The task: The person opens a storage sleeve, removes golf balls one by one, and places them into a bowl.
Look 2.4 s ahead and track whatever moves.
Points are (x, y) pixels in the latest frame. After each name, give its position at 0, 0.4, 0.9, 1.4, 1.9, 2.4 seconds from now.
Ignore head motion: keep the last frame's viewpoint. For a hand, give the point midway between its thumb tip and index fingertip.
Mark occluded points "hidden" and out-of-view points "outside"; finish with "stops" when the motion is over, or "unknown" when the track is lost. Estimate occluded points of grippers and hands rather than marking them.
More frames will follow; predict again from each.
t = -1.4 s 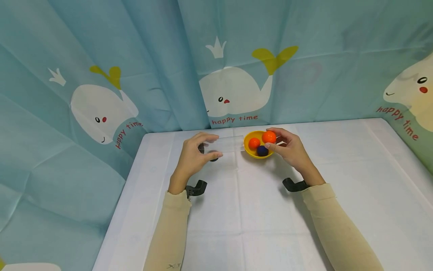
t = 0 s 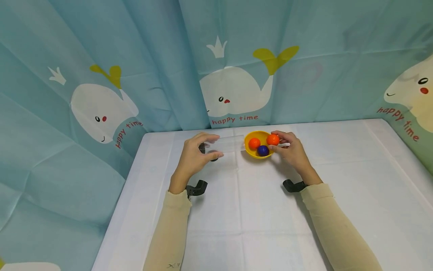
clear plastic storage sleeve: (225, 144) (226, 143) (224, 142) (221, 136) (215, 129) (199, 129)
orange golf ball: (273, 140) (269, 142) (265, 144) stops
left hand: (221, 147) (221, 147) (221, 145) (217, 140) (211, 134) (200, 129)
right hand: (270, 139) (270, 141) (273, 141) (273, 140) (266, 140) (236, 167)

